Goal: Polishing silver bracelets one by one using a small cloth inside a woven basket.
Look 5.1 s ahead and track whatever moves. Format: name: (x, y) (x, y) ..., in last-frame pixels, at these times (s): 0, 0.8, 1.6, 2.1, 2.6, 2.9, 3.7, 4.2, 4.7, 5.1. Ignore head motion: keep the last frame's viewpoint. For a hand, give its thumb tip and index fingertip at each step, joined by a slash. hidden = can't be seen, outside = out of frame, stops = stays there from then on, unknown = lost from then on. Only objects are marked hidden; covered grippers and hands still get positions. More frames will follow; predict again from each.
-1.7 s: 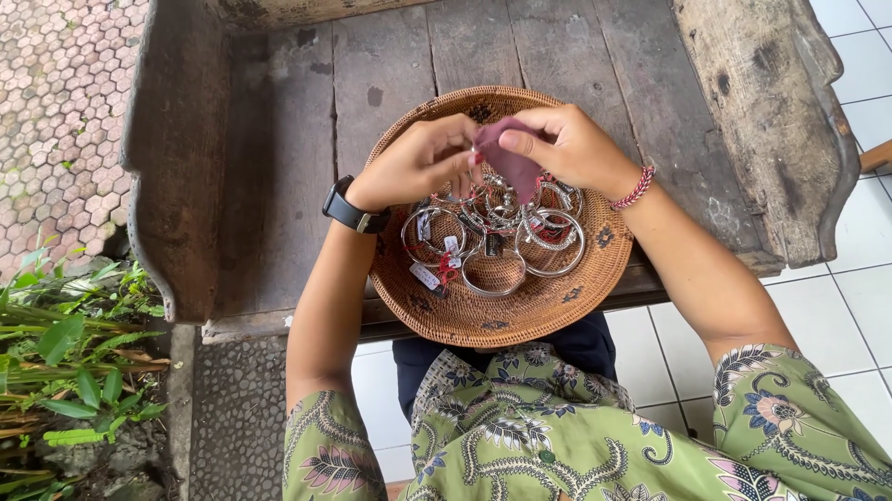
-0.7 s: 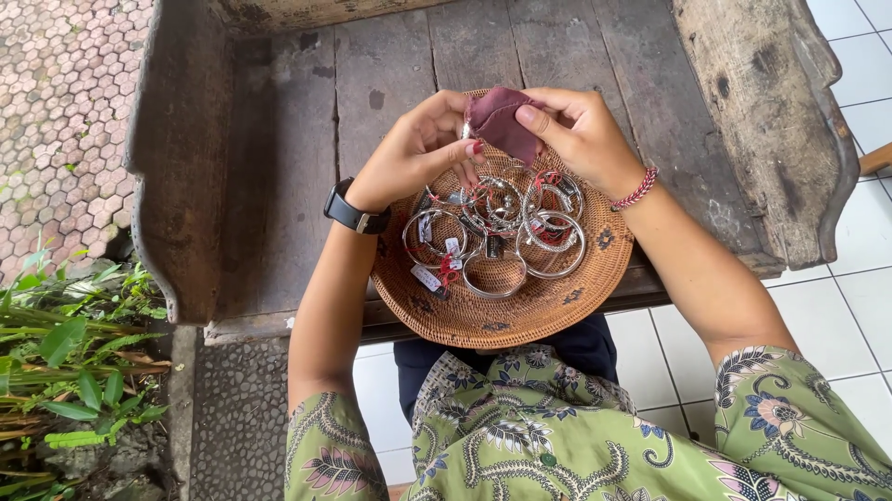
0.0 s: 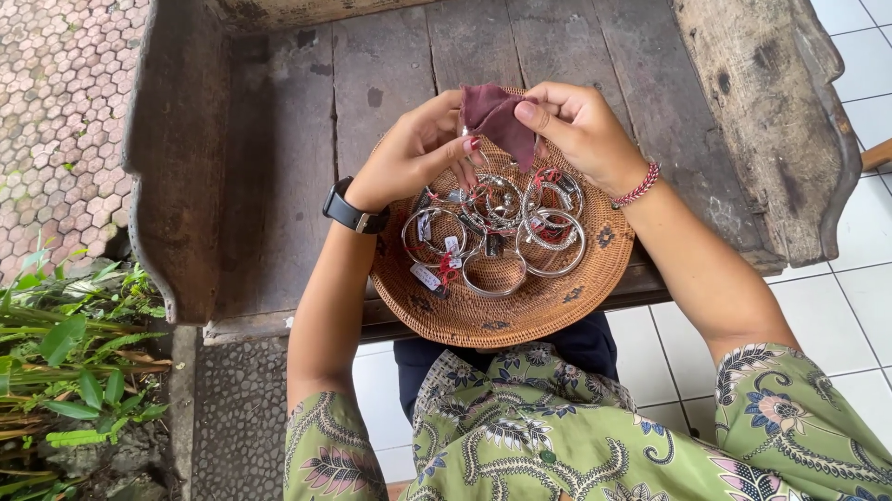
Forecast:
small maroon polishing cloth: (500, 121) (507, 118) (506, 146) (506, 144) (501, 147) (497, 137) (517, 130) (536, 116) (520, 124) (500, 140)
wide engraved silver bracelet: (481, 131) (476, 114) (488, 126) (487, 121) (491, 143) (485, 119) (490, 149) (486, 155) (486, 151) (479, 138)
left hand: (476, 142)/(492, 102) (466, 126)/(479, 91) (479, 135)/(474, 146) (470, 121)/(477, 130) (481, 133)/(481, 143) (469, 117)/(473, 125) (472, 130)/(473, 142) (473, 138)/(475, 149) (475, 144)/(475, 150) (470, 138)/(477, 144)
right hand: (518, 111)/(508, 115) (515, 122)/(492, 99) (507, 130)/(496, 121) (511, 124)/(497, 115) (502, 132)/(501, 137) (509, 124)/(497, 107) (521, 100)/(518, 101) (532, 87)/(526, 98) (521, 105)/(514, 88) (503, 136)/(489, 118)

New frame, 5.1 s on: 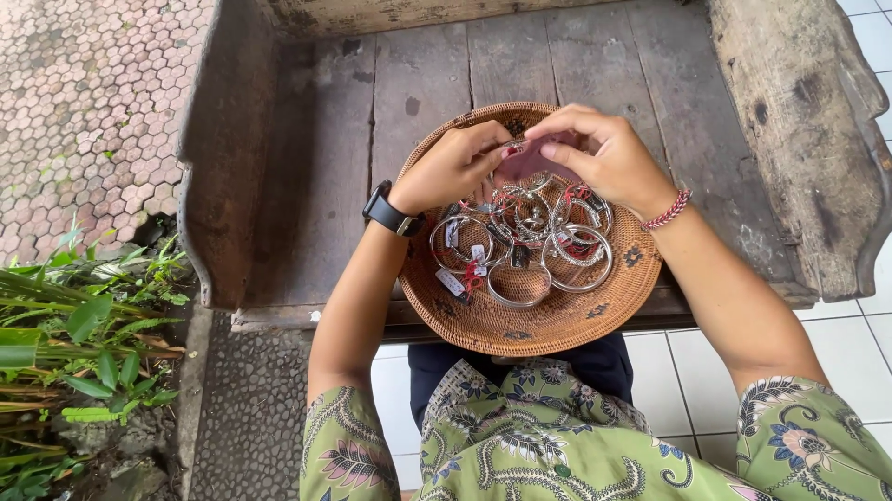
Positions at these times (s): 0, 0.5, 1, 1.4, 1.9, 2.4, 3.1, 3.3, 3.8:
wide engraved silver bracelet: (516, 153) (518, 170) (520, 171) (520, 165) (523, 139) (520, 170) (520, 160) (523, 149) (521, 147)
left hand: (507, 153)/(513, 158) (513, 165)/(518, 170) (510, 174)/(517, 179) (509, 170)/(517, 174) (503, 149)/(510, 144) (515, 179)/(524, 178) (514, 153)/(506, 178) (509, 138)/(502, 168) (513, 150)/(508, 171)
right hand: (540, 153)/(527, 134) (527, 155)/(533, 157) (524, 163)/(536, 172) (534, 155)/(534, 158) (547, 130)/(533, 121) (526, 153)/(536, 167) (535, 155)/(535, 159) (537, 141)/(528, 140) (542, 137)/(543, 157)

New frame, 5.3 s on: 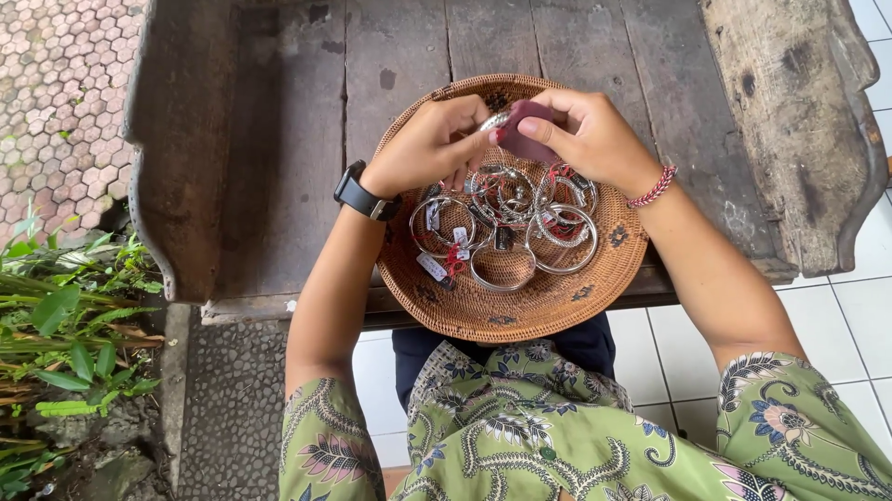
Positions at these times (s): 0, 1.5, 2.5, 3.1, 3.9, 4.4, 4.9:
small maroon polishing cloth: (527, 131) (526, 147) (522, 146) (518, 175) (515, 179) (554, 108) (516, 129)
wide engraved silver bracelet: (498, 128) (499, 140) (498, 140) (502, 135) (482, 86) (504, 117) (493, 127)
left hand: (499, 134)/(482, 146) (497, 146)/(493, 157) (499, 142)/(479, 153) (498, 141)/(479, 143) (483, 105)/(459, 116) (493, 133)/(474, 141) (492, 133)/(477, 157)
right hand: (522, 126)/(519, 123) (510, 127)/(522, 145) (514, 135)/(520, 139) (513, 143)/(508, 120) (504, 164)/(536, 149) (561, 61)/(555, 117) (553, 91)/(542, 125)

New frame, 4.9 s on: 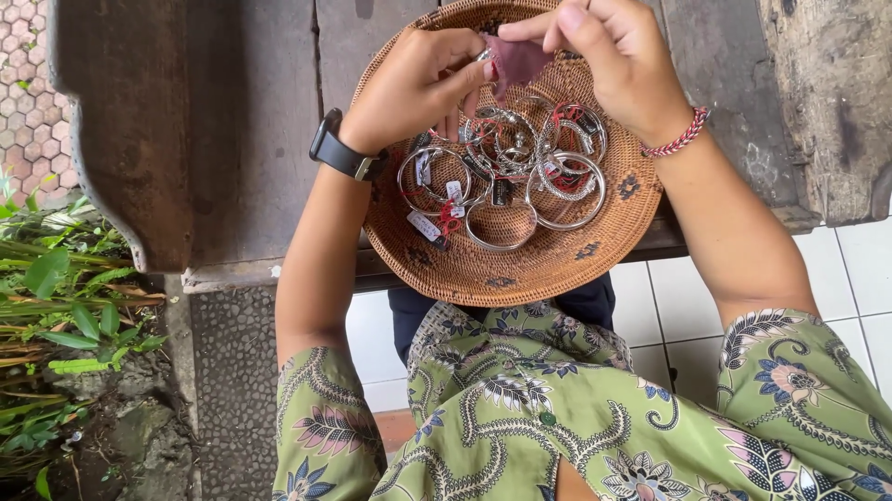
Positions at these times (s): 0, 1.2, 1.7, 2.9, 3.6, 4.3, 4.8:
small maroon polishing cloth: (517, 61) (522, 75) (531, 112) (529, 120) (535, 110) (548, 114) (540, 117)
wide engraved silver bracelet: (489, 60) (496, 64) (497, 102) (496, 102) (502, 91) (505, 95) (500, 99)
left hand: (488, 67)/(471, 97) (503, 76)/(502, 84) (507, 118)/(515, 117) (510, 120)/(513, 122) (507, 103)/(507, 113) (496, 114)/(499, 129) (501, 115)/(491, 130)
right hand: (564, 8)/(548, 55) (520, 61)/(537, 61) (526, 97)/(528, 95) (524, 105)/(518, 117) (535, 86)/(528, 98) (551, 85)/(540, 103) (537, 92)/(528, 106)

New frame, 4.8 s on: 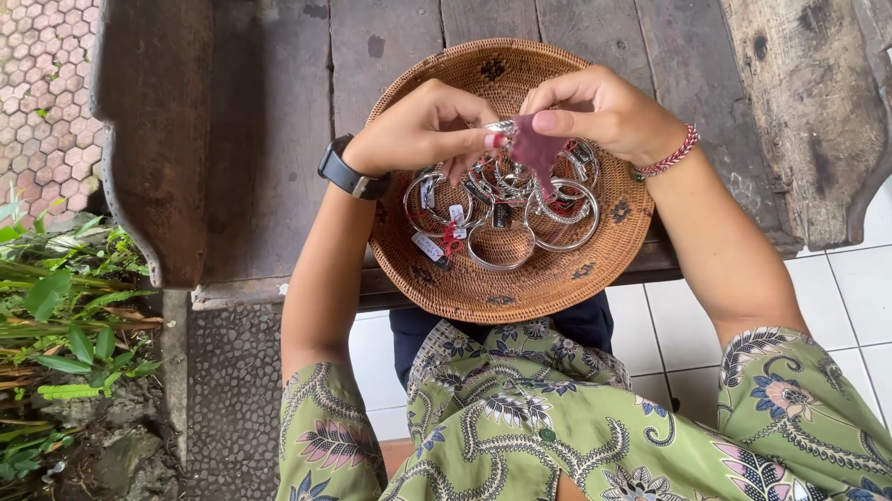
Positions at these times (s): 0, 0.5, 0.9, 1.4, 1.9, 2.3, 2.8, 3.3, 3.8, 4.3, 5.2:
small maroon polishing cloth: (537, 147) (543, 149) (541, 151) (538, 140) (542, 145) (544, 137) (543, 132) (542, 164) (529, 120) (520, 128) (518, 127)
wide engraved silver bracelet: (500, 131) (505, 128) (502, 139) (501, 130) (502, 132) (503, 125) (501, 120) (469, 127) (487, 108) (477, 113) (474, 117)
left hand: (501, 144)/(492, 158) (493, 137)/(481, 157) (508, 153)/(494, 164) (506, 141)/(484, 155) (509, 141)/(488, 153) (509, 134)/(489, 149) (511, 131)/(491, 143) (504, 173)/(477, 175) (489, 121)/(483, 132) (489, 130)/(484, 141) (479, 132)/(477, 142)
right hand: (533, 125)/(525, 137) (552, 125)/(542, 142) (524, 131)/(533, 147) (529, 108)/(530, 143) (528, 111)/(533, 142) (530, 110)/(523, 136) (531, 105)/(537, 135) (519, 148)/(541, 168) (526, 108)/(522, 119) (512, 125)/(519, 133) (512, 138)/(517, 130)

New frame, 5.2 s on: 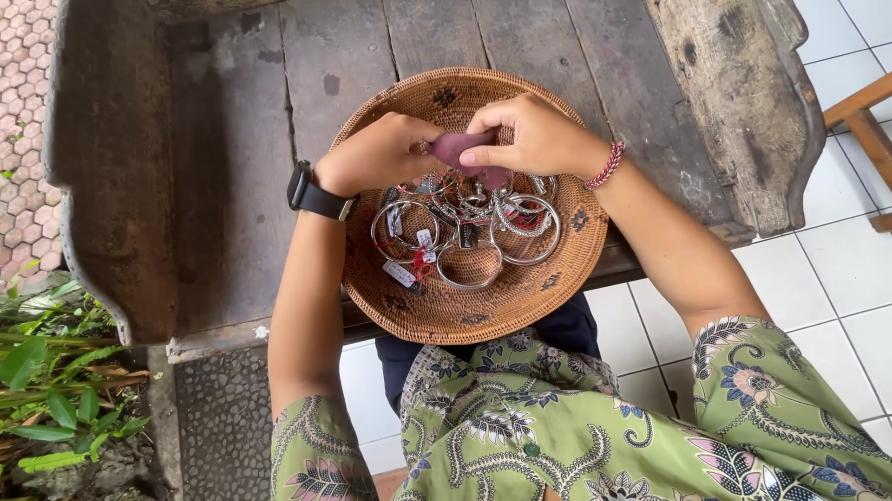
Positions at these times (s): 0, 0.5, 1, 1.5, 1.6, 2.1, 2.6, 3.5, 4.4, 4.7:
wide engraved silver bracelet: (428, 147) (428, 150) (430, 152) (437, 152) (437, 152) (438, 153) (439, 155) (443, 137) (444, 131) (446, 130)
left hand: (434, 160)/(434, 170) (445, 169)/(437, 173) (450, 169)/(429, 173) (453, 168)/(425, 174) (455, 168)/(426, 175) (456, 169)/(425, 177) (455, 172)/(434, 175) (437, 147)/(433, 155) (441, 141)/(434, 153) (444, 138)/(444, 151)
right hand: (466, 163)/(469, 155) (461, 164)/(470, 165) (460, 161)/(468, 166) (458, 147)/(475, 166) (459, 153)/(473, 163) (458, 150)/(479, 163) (458, 155)/(478, 163) (458, 144)/(455, 136) (465, 125)/(453, 111) (463, 125)/(457, 110)

